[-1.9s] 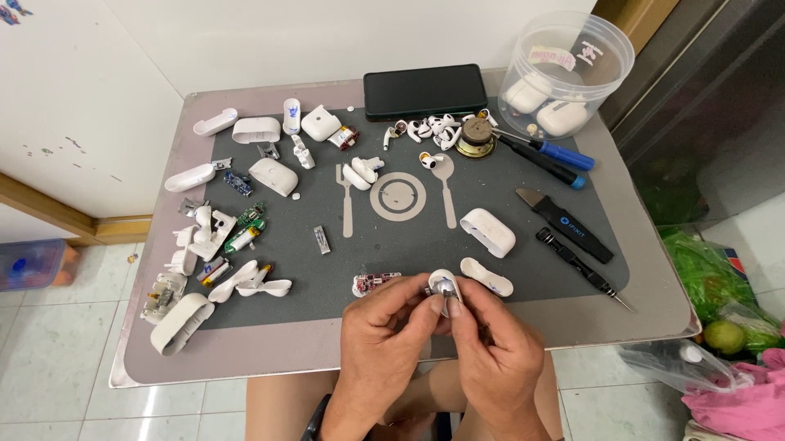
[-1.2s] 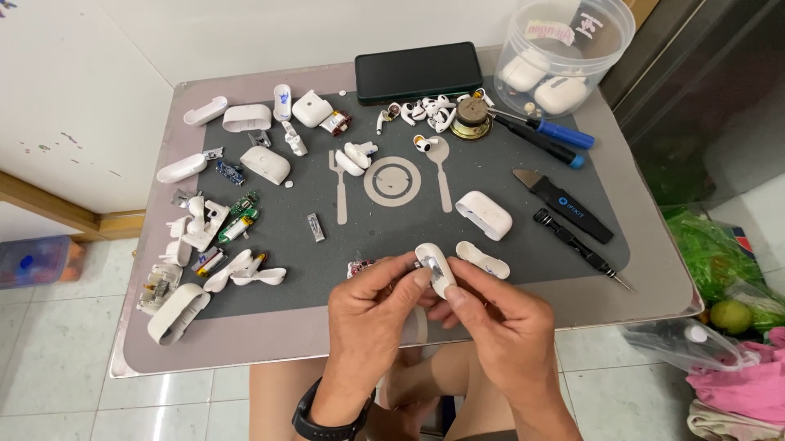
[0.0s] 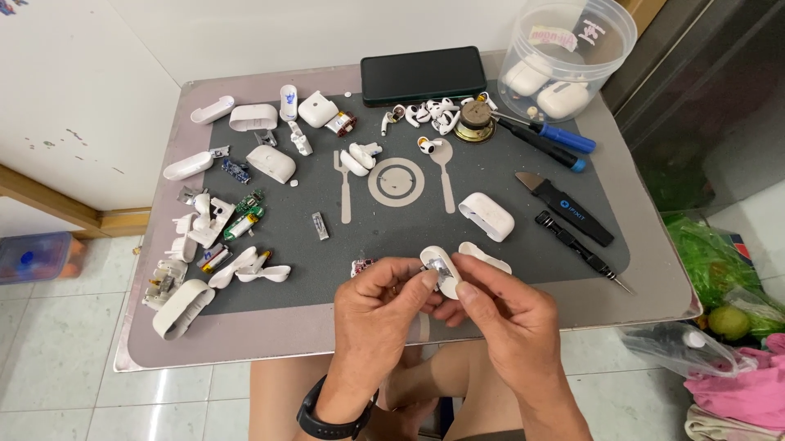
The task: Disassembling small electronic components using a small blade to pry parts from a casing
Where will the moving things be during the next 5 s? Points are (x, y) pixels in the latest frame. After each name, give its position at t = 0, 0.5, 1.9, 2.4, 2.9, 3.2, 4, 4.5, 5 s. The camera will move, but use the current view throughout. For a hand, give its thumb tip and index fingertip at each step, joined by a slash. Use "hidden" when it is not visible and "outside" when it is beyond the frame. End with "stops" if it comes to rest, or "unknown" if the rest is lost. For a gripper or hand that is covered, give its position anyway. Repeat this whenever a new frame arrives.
white earbud case lid: (440, 271) (470, 262) (493, 267) (496, 264) (497, 264) (499, 262) (463, 277) stops
small curved metal hinge piece: (437, 269) (467, 270) (500, 271) (504, 268) (504, 269) (506, 267) (459, 281) stops
left hand: (431, 282)/(434, 273) (461, 309)/(464, 280) (476, 323)/(475, 265) (478, 321)/(473, 266) (478, 321)/(475, 265) (477, 321)/(475, 265) (457, 303)/(456, 269) (457, 305)/(457, 273) (454, 304)/(456, 286)
right hand: (463, 297)/(458, 259) (478, 279)/(460, 257) (507, 268)/(475, 261) (513, 268)/(481, 260) (514, 265)/(480, 261) (514, 263)/(481, 260) (475, 294)/(479, 272) stops

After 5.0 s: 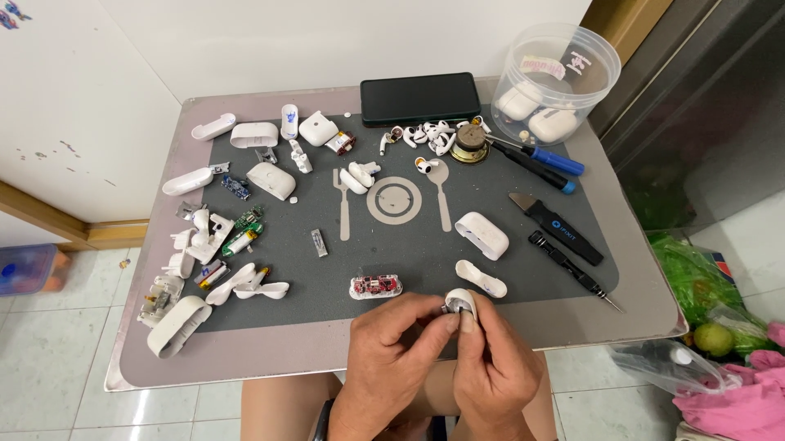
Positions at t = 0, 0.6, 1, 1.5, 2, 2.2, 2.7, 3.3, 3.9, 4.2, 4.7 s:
white earbud case lid: (461, 303) (463, 297) (466, 295) (475, 292) (569, 285) (567, 294) stops
small curved metal hinge piece: (455, 307) (453, 299) (455, 298) (446, 293) (451, 310) (449, 310) (451, 318) (444, 313) (442, 310) (452, 310) (456, 316)
black-handled pry blade: (557, 228) (557, 228) (557, 228) (557, 228) (557, 228) (557, 228) (557, 228) (557, 228) (557, 228) (557, 228) (552, 209)
black precision screwdriver: (572, 267) (572, 267) (572, 267) (572, 267) (572, 267) (572, 267) (572, 267) (572, 267) (572, 267) (572, 267) (548, 267)
left hand: (452, 325)/(454, 308) (448, 317)/(451, 306) (446, 318)/(451, 305) (435, 316)/(443, 310) (429, 326)/(434, 314) (429, 330)/(435, 315) (436, 339)/(443, 323) (438, 330)/(446, 312) (432, 324)/(438, 310) (442, 320)/(447, 306) (441, 323)/(447, 308)
right hand: (467, 317)/(472, 296) (471, 323)/(475, 287) (476, 320)/(481, 286) (491, 315)/(496, 281) (573, 307)/(585, 284) (565, 316)/(578, 286) (460, 330)/(464, 319) (454, 330)/(455, 314) (453, 327)/(455, 312) (594, 246)/(601, 222) (572, 233)/(565, 200)

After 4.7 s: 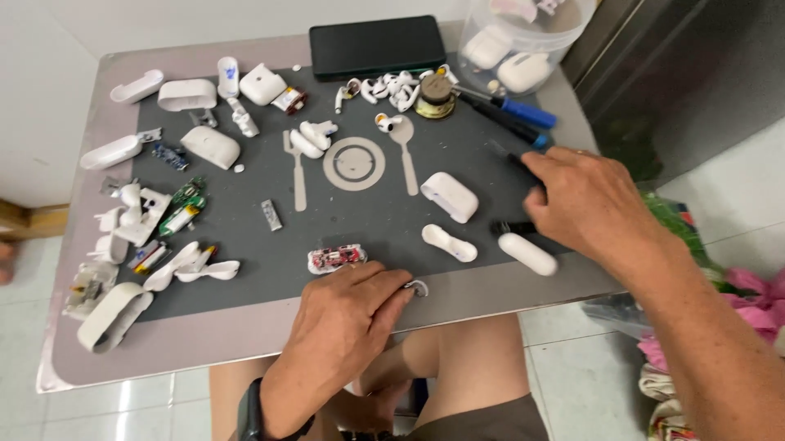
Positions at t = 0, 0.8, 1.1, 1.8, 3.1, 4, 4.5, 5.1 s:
small curved metal hinge piece: (417, 287) (416, 281) (418, 282) (414, 282) (414, 282) (414, 298) (417, 298) (410, 306)
black-handled pry blade: (520, 165) (459, 309) (453, 280) (448, 307) (462, 296) (468, 299) (474, 292) (465, 286)
black precision screwdriver: (515, 228) (540, 236) stops
left hand: (401, 295)/(407, 278) (408, 294)/(409, 279) (404, 294)/(409, 278) (402, 292)/(405, 277) (398, 296)/(400, 282) (416, 328)/(418, 301) (417, 319)/(417, 276) (411, 320)/(412, 298)
right hand: (541, 190)/(533, 155) (460, 331)/(460, 305) (456, 305)/(450, 271) (450, 320)/(455, 324) (435, 318)/(439, 301) (442, 311)/(428, 301) (435, 317)/(432, 269) (437, 306)/(427, 264)

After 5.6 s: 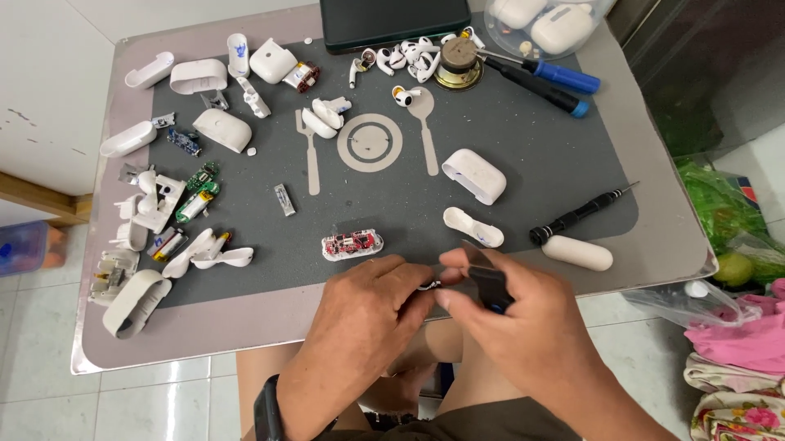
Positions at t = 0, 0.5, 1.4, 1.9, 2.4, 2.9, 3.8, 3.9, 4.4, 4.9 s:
black-handled pry blade: (488, 283) (485, 271) (489, 297) (486, 295) (481, 291) (475, 292) (470, 293) (469, 293) (469, 284) (474, 277)
left hand: (424, 302)/(427, 284) (422, 301)/(430, 280) (417, 295)/(430, 277) (420, 294)/(436, 280) (414, 292)/(430, 277) (405, 295)/(424, 280) (407, 295)/(423, 283) (407, 295)/(422, 282) (413, 290)/(426, 282) (414, 290)/(428, 280)
right hand: (449, 304)/(451, 267) (455, 288)/(452, 289) (471, 304)/(474, 294) (474, 305)/(474, 298) (475, 307)/(476, 295) (473, 308)/(470, 291) (472, 309)/(471, 293) (471, 308)/(469, 295) (471, 300)/(471, 286) (471, 297)/(470, 283)

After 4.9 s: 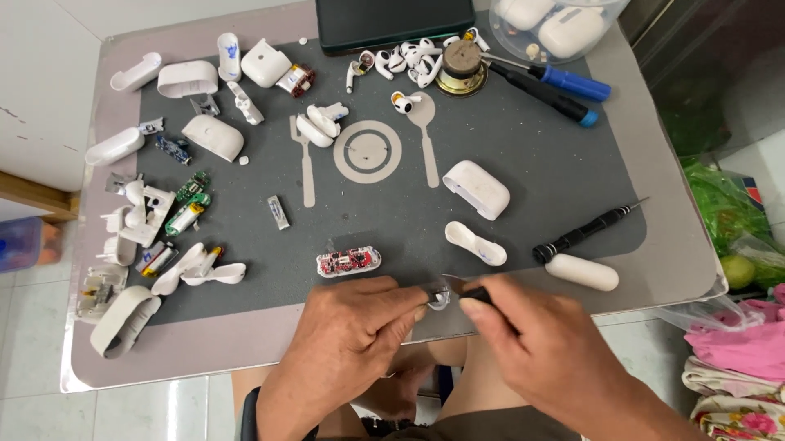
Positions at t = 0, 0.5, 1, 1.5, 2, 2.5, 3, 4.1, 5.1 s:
small curved metal hinge piece: (439, 298) (439, 300) (436, 300) (436, 301) (435, 301) (433, 305) (432, 318) (413, 302) (414, 300)
black-handled pry blade: (476, 295) (474, 304) (472, 305) (472, 306) (471, 306) (462, 311) (502, 310) (490, 294) (476, 309)
left hand: (413, 312)/(427, 301) (413, 315)/(427, 303) (410, 314)/(425, 304) (409, 315)/(424, 304) (412, 314)/(425, 302) (409, 315)/(423, 301) (417, 327)/(422, 337) (402, 321)/(407, 301) (409, 316)/(419, 299)
right hand: (473, 316)/(471, 302) (470, 322)/(479, 321) (467, 321)/(479, 326) (467, 321)/(479, 325) (468, 321)/(480, 326) (464, 328)/(472, 316) (455, 335)/(446, 305) (443, 309)/(428, 299) (458, 323)/(462, 286)

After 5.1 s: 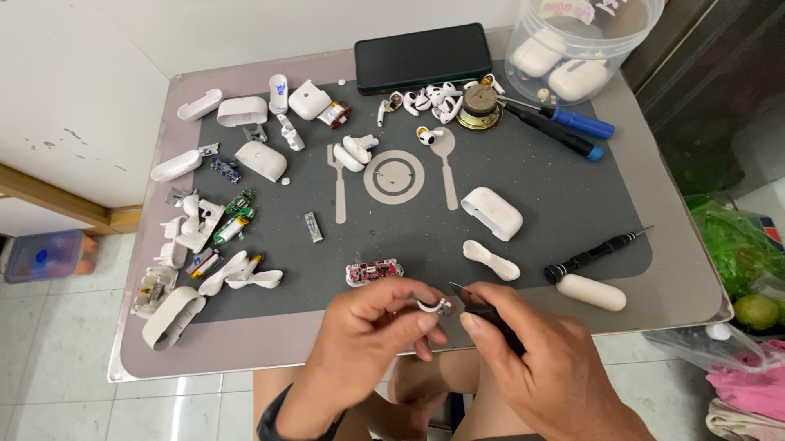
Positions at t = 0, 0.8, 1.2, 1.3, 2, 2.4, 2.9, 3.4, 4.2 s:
small curved metal hinge piece: (433, 306) (444, 309) (442, 310) (440, 310) (442, 303) (447, 306) (448, 305) (450, 304) (406, 290)
black-handled pry blade: (489, 316) (487, 330) (484, 335) (483, 334) (459, 323) (484, 306) (487, 299) (487, 294) (482, 332)
left hand: (429, 320)/(438, 306) (425, 319)/(439, 304) (422, 319)/(436, 304) (422, 319)/(436, 306) (417, 319)/(435, 305) (421, 323)/(437, 309) (438, 325)/(436, 287) (442, 319)/(442, 302) (406, 303)/(419, 288)
right hand: (473, 329)/(476, 295) (478, 335)/(485, 338) (479, 339)/(485, 343) (481, 340)/(485, 347) (475, 341)/(480, 332) (465, 327)/(463, 294) (468, 319)/(465, 300) (468, 312)/(463, 300) (455, 340)/(443, 331)

